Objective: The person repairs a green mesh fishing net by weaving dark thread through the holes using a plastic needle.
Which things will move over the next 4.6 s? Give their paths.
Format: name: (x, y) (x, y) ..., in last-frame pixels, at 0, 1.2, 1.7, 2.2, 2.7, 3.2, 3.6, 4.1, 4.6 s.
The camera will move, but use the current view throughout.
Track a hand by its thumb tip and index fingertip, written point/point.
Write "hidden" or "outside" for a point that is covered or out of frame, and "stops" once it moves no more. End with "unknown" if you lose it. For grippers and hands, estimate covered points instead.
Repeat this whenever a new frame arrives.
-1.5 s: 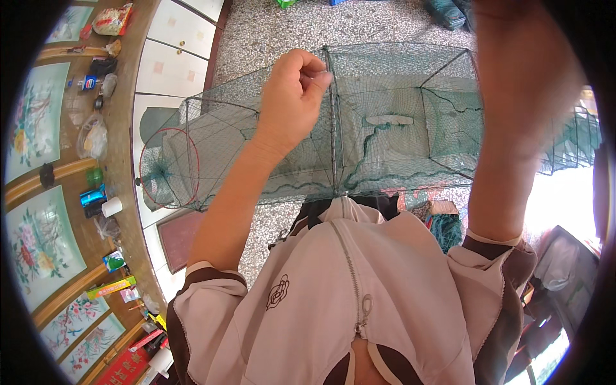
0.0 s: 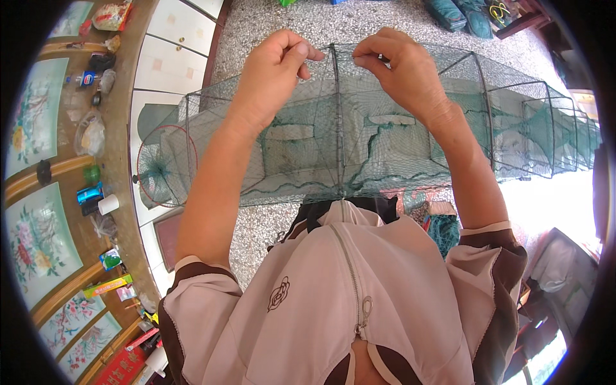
dark plastic netting needle with thread: (382, 60) (314, 57) outside (516, 62) (409, 44) (374, 57) (366, 60) (369, 69) (367, 68)
left hand: (308, 47)/(315, 54) (286, 57)/(294, 62) (334, 74)/(324, 62) (339, 77)/(342, 56) (290, 17)/(301, 23) (320, 35)/(323, 43) (326, 48)/(325, 51) (325, 50)/(324, 53) (325, 53)/(325, 55)
right hand: (364, 56)/(363, 55) (296, 60)/(300, 54) outside unknown

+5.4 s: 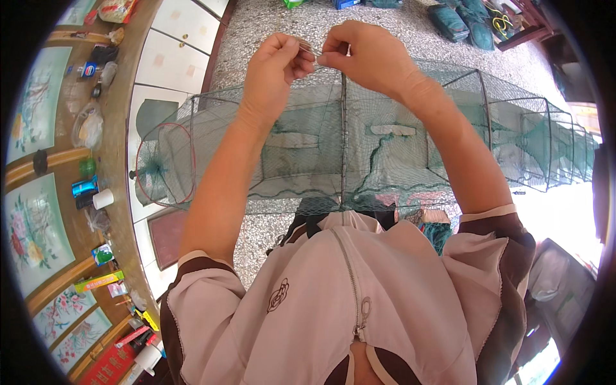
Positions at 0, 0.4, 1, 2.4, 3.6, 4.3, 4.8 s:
dark plastic netting needle with thread: (335, 55) (322, 35) hidden (392, 75) (326, 54) (361, 22) outside
left hand: (291, 40)/(300, 46) (286, 33)/(301, 39) (330, 56)/(340, 50) (316, 41)/(321, 50) (290, 46)/(299, 49) (337, 56)/(353, 42) (321, 67)/(328, 68)
right hand: (324, 57)/(333, 52) (292, 26)/(306, 25) outside (389, 75)/(380, 73) (298, 43)/(311, 41) unknown

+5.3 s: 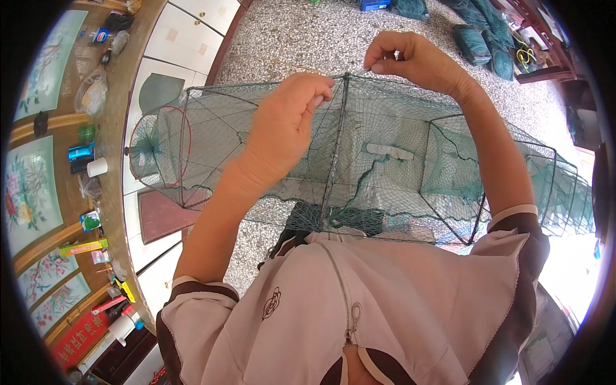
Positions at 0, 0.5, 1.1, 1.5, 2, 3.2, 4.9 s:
dark plastic netting needle with thread: (385, 64) (340, 72) hidden hidden hidden (383, 99) hidden
left hand: (322, 96)/(328, 93) (319, 107)/(329, 105) (334, 96)/(326, 71) (344, 100)/(332, 58) (352, 65)/(352, 62) (343, 62)/(346, 66) (341, 50)/(345, 58)
right hand: (376, 69)/(369, 64) (332, 77)/(331, 74) outside unknown

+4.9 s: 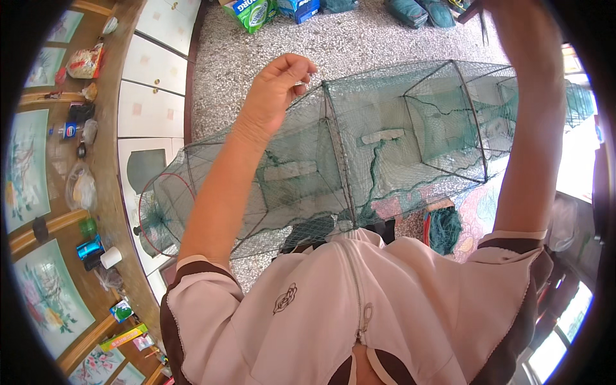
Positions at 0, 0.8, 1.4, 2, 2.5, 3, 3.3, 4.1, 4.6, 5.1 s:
dark plastic netting needle with thread: hidden (356, 104) (326, 71) (378, 56) (462, 46) (375, 99) (367, 97) (341, 72) (298, 26) hidden
left hand: (304, 65)/(310, 71) (304, 64)/(311, 70) (286, 51)/(295, 56) (331, 81)/(338, 77) (316, 63)/(322, 70) (315, 47)/(323, 54) (315, 54)/(322, 59) (307, 43)/(315, 49) (330, 61)/(331, 63) (340, 68)/(342, 72)

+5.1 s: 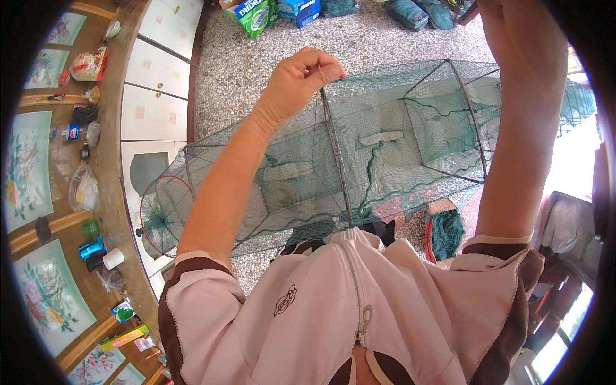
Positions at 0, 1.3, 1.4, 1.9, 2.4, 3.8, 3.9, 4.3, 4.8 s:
dark plastic netting needle with thread: hidden (363, 89) (361, 88) (352, 83) hidden (387, 97) (383, 93) (364, 83) (391, 21)
left hand: (339, 71)/(342, 74) (338, 57)/(340, 63) (341, 59)/(342, 65) (314, 42)/(322, 49) (338, 54)/(342, 56) (347, 51)/(351, 57) (349, 55)/(353, 60) (346, 42)/(351, 49) (347, 50)/(348, 52)

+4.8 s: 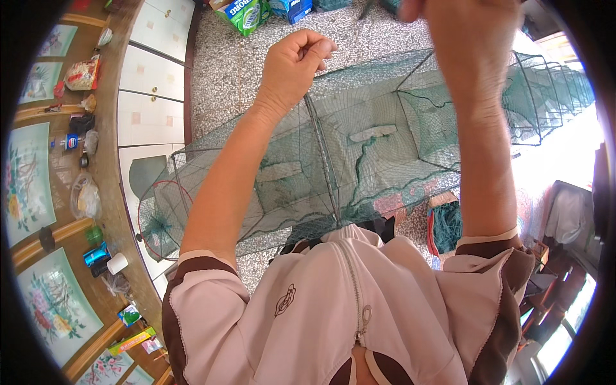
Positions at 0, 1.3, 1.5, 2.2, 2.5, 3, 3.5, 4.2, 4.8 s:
dark plastic netting needle with thread: (369, 8) (469, 61) (427, 69) (390, 88) (378, 81) (360, 70) (412, 72) (482, 84) (411, 87)
left hand: (333, 43)/(336, 46) (363, 76)/(360, 67) (353, 48)/(353, 53) (346, 42)/(349, 49) (349, 50)/(349, 52) (343, 45)/(344, 52) (335, 35)/(338, 37) (370, 68)/(366, 69) (354, 30)/(356, 39)
right hand: outside outside/(471, 0) (430, 50)/(422, 45) (378, 84)/(380, 85) (368, 79)/(372, 82) (360, 73)/(366, 75) (321, 26)/(322, 21) (487, 72)/(484, 77) (400, 86)/(397, 81)

